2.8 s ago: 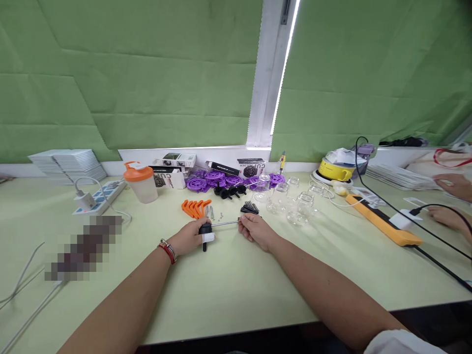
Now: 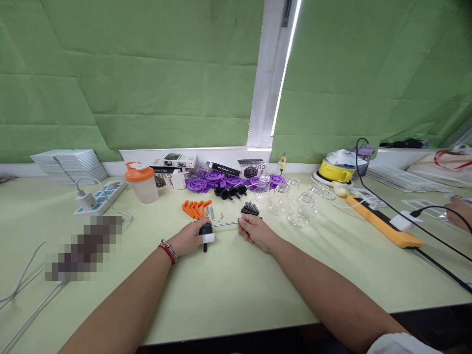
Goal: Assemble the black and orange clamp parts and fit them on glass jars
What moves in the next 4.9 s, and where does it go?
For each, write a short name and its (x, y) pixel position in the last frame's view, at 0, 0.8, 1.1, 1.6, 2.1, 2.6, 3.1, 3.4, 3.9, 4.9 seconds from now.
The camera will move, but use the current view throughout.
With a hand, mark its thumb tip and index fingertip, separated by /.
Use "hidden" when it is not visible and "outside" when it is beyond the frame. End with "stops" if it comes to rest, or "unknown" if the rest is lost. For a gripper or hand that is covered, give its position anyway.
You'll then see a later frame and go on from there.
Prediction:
black clamp assembly with metal rod: (208, 230) (208, 231) (208, 231) (207, 230) (207, 231) (207, 228) (208, 221) (212, 198) (226, 190) hidden
left hand: (215, 236)/(213, 230) (215, 238)/(213, 231) (215, 237)/(213, 230) (215, 236)/(213, 230) (215, 236)/(213, 232) (215, 234)/(211, 230) (212, 225)/(209, 222) (208, 216)/(201, 204) (196, 213)/(188, 200) (198, 215)/(192, 202)
right hand: (238, 218)/(242, 228) (238, 221)/(241, 227) (238, 219)/(242, 228) (237, 223)/(239, 225) (237, 224)/(240, 227) (238, 221)/(240, 226) (212, 240)/(217, 243) (219, 209)/(223, 212) (230, 192)/(233, 196) (244, 222)/(244, 225)

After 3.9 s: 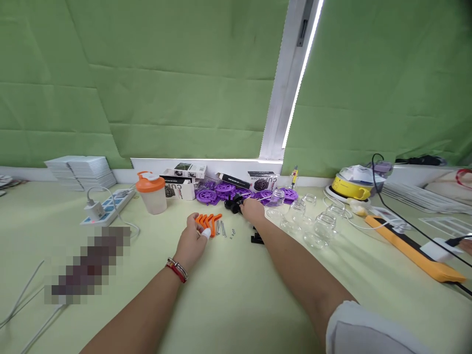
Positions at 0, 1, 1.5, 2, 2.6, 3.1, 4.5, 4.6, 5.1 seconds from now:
black plastic clamp handle: hidden (254, 239) (250, 245) (230, 248) (228, 247) (226, 247) (230, 247) stops
left hand: (209, 229)/(200, 214) (210, 231)/(204, 216) (216, 238)/(217, 222) (240, 255)/(243, 249) (234, 251)/(235, 248) (235, 249)/(235, 239) (237, 256)/(233, 251) stops
right hand: (241, 206)/(244, 210) (259, 241)/(258, 244) (252, 248)/(252, 250) (238, 250)/(233, 246) (267, 225)/(258, 225) (269, 227)/(261, 227) stops

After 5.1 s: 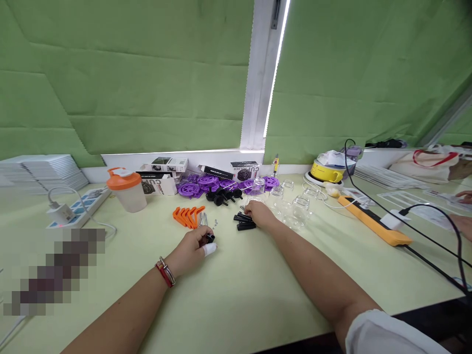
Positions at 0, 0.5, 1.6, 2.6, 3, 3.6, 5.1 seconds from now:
right hand: (251, 213)/(246, 216) (254, 213)/(250, 216) (254, 214)/(252, 219) (219, 233)/(214, 238) (220, 234)/(216, 240) (220, 232)/(215, 237) (259, 215)/(254, 211)

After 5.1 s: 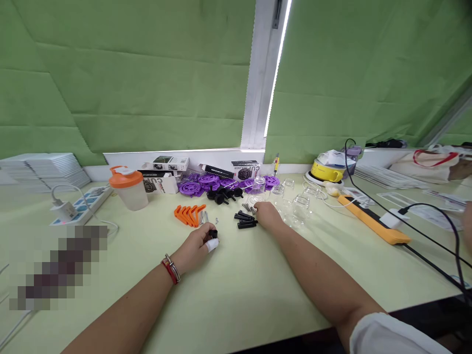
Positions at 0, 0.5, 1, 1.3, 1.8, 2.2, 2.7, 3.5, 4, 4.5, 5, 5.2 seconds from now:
black plastic clamp handle: (213, 234) (213, 234) (213, 233) (213, 234) (214, 234) (214, 235) (213, 236) (211, 249) (203, 247) (198, 246) (193, 246) hidden
black plastic clamp handle: hidden hidden hidden hidden hidden hidden (248, 226) (248, 226) (248, 226) (245, 225) (241, 228) (231, 229)
small metal pin: hidden hidden hidden hidden (227, 224) (219, 226) (221, 229) (216, 237) hidden hidden hidden hidden
left hand: (218, 240)/(216, 237) (218, 240)/(217, 237) (218, 240)/(217, 237) (218, 240)/(217, 237) (219, 241)/(218, 237) (220, 240)/(219, 237) (219, 240)/(219, 237) (213, 239)/(213, 238) (202, 237)/(205, 239) (194, 237)/(200, 238) (191, 233)/(196, 232) (207, 231)/(209, 221)
right hand: (260, 214)/(255, 210) (262, 213)/(256, 212) (257, 213)/(251, 205) (256, 209)/(248, 200) (227, 225)/(224, 214) (220, 232)/(216, 221) (221, 233)/(215, 232) (217, 241)/(208, 237) (215, 248)/(210, 239) (250, 221)/(247, 220) (243, 230)/(241, 229) (234, 233)/(232, 231)

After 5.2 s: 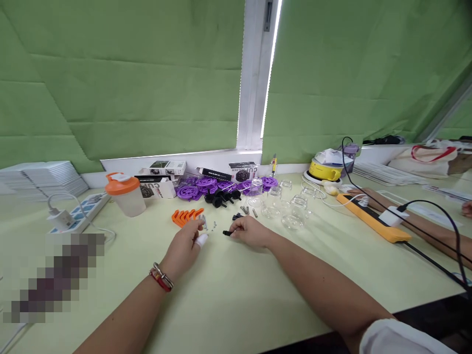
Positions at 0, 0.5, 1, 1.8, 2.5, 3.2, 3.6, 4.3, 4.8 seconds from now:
black plastic clamp handle: (228, 233) (221, 243) (216, 242) stops
left hand: (204, 235)/(206, 225) (217, 243)/(222, 242) (210, 241)/(217, 239) stops
right hand: (232, 236)/(230, 235) (224, 236)/(221, 236) (244, 211)/(241, 213) unknown

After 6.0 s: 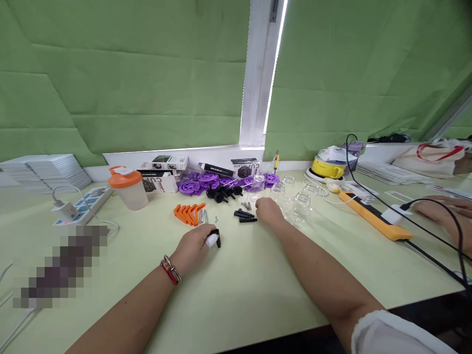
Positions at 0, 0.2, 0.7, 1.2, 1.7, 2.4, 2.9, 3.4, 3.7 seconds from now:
small metal pin: hidden hidden hidden (266, 214) (251, 218) (220, 224) (218, 226) (217, 230) hidden
right hand: (264, 213)/(258, 211) (263, 214)/(257, 213) (261, 214)/(254, 213) (271, 210)/(263, 208) (271, 215)/(266, 215) (226, 219)/(216, 222) (221, 224)/(214, 228) (221, 232)/(216, 235) (216, 238)/(214, 232)

